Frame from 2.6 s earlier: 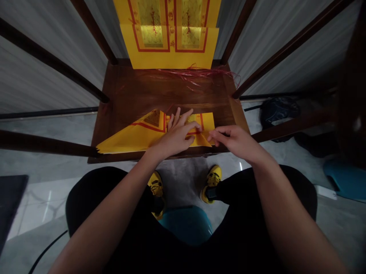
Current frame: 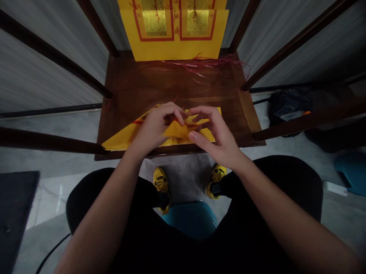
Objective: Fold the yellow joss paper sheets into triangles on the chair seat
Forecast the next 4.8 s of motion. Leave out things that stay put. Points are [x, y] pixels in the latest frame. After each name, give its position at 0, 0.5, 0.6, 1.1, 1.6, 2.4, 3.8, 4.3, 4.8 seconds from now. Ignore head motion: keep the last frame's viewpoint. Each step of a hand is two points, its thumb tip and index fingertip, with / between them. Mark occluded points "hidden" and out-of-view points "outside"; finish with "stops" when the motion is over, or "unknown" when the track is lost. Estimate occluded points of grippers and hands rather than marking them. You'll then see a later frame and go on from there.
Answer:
folded yellow joss paper bundle: [167, 127] [163, 127] [160, 128] [165, 129] [165, 129] [166, 128] [162, 143] [177, 129] [184, 130]
left hand: [188, 124]/[184, 127] [120, 124]/[137, 128] [111, 128]/[130, 123] [179, 120]/[185, 116] [179, 122]/[187, 112] [179, 125]/[196, 119] unknown
right hand: [188, 135]/[187, 112] [160, 148]/[155, 121] [160, 149]/[154, 122] [165, 147]/[157, 134] [210, 118]/[211, 101] [204, 131]/[197, 129] [200, 127]/[208, 119] [223, 124]/[234, 119] [215, 130]/[217, 127]

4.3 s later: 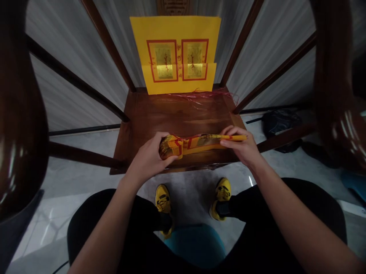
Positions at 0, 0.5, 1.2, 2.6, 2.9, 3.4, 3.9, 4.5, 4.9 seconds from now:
folded yellow joss paper bundle: [182, 147] [188, 148] [189, 149] [194, 152] [190, 149] [184, 150] stops
left hand: [176, 157]/[169, 139] [177, 158]/[173, 142] [174, 156]/[180, 147] [177, 159]/[183, 149] [177, 157]/[178, 149] [178, 149]/[172, 136] [187, 154]/[200, 151] [201, 155]/[196, 135] [199, 155]/[197, 134]
right hand: [219, 142]/[228, 138] [213, 147]/[214, 144] [223, 147]/[219, 127] [207, 145]/[202, 147] [223, 135]/[232, 137] [218, 128]/[216, 127] [219, 137]/[215, 131] [210, 142]/[212, 131] [212, 140]/[215, 127]

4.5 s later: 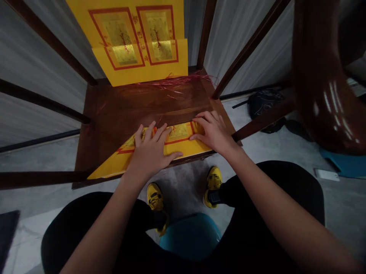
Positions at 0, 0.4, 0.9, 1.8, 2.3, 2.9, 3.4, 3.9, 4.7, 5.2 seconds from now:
left hand: [180, 150]/[172, 128] [178, 150]/[173, 126] [177, 152]/[178, 129] [180, 150]/[183, 133] [181, 152]/[183, 134] [181, 152]/[184, 135] [181, 152]/[182, 134] [181, 151]/[176, 130] [170, 147]/[180, 148] [108, 149]/[116, 161]
right hand: [189, 134]/[191, 122] [190, 131]/[192, 116] [197, 139]/[189, 130] [194, 143]/[188, 139] [193, 146]/[189, 141] [200, 144]/[199, 143] [185, 168]/[184, 141] [217, 154]/[211, 139] [183, 155]/[184, 161] [161, 168]/[147, 153]

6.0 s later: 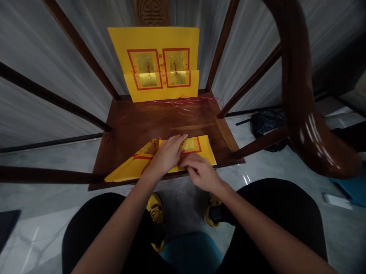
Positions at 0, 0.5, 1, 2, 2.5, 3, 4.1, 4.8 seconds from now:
left hand: [181, 148]/[188, 136] [183, 149]/[194, 151] [183, 152]/[193, 150] [190, 148]/[194, 148] [191, 149]/[194, 148] [192, 151]/[195, 148] [192, 159]/[198, 147] [194, 162]/[200, 147]
right hand: [189, 165]/[175, 166] [205, 152]/[200, 151] [198, 159]/[197, 156] [198, 178]/[191, 160] [192, 179]/[187, 169] [201, 166]/[195, 166] [204, 160]/[198, 159] [205, 159]/[197, 160]

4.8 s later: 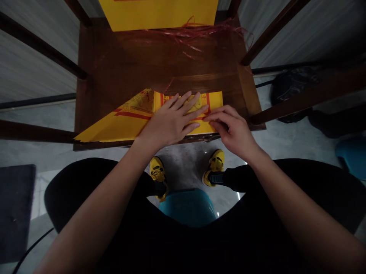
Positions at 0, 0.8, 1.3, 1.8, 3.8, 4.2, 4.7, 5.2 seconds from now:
left hand: [199, 124]/[208, 106] [194, 124]/[205, 106] [205, 122]/[198, 87] [185, 114]/[198, 110] [186, 95]/[192, 100] [163, 95]/[171, 95] [171, 112]/[173, 101] [169, 108]/[174, 97]
right hand: [214, 121]/[203, 122] [198, 144]/[200, 117] [216, 149]/[214, 123] [205, 123]/[209, 120] [156, 130]/[155, 129] [156, 132]/[150, 124] [202, 110]/[205, 97] [200, 118]/[194, 112]

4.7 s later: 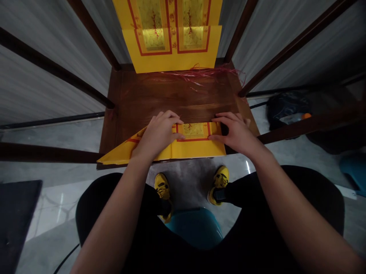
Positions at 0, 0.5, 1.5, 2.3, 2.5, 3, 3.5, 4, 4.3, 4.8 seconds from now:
left hand: [182, 135]/[183, 125] [180, 131]/[185, 122] [198, 137]/[202, 124] [198, 142]/[197, 132] [197, 145]/[198, 133] [196, 149]/[199, 133] [194, 140]/[199, 131] [193, 140]/[205, 133] [191, 139]/[204, 135] [200, 150]/[203, 136]
right hand: [208, 132]/[210, 122] [210, 143]/[204, 137] [219, 153]/[194, 145] [208, 155]/[196, 150] [208, 155]/[195, 149] [212, 154]/[200, 145] [217, 150]/[205, 142] [215, 149]/[209, 143] stops

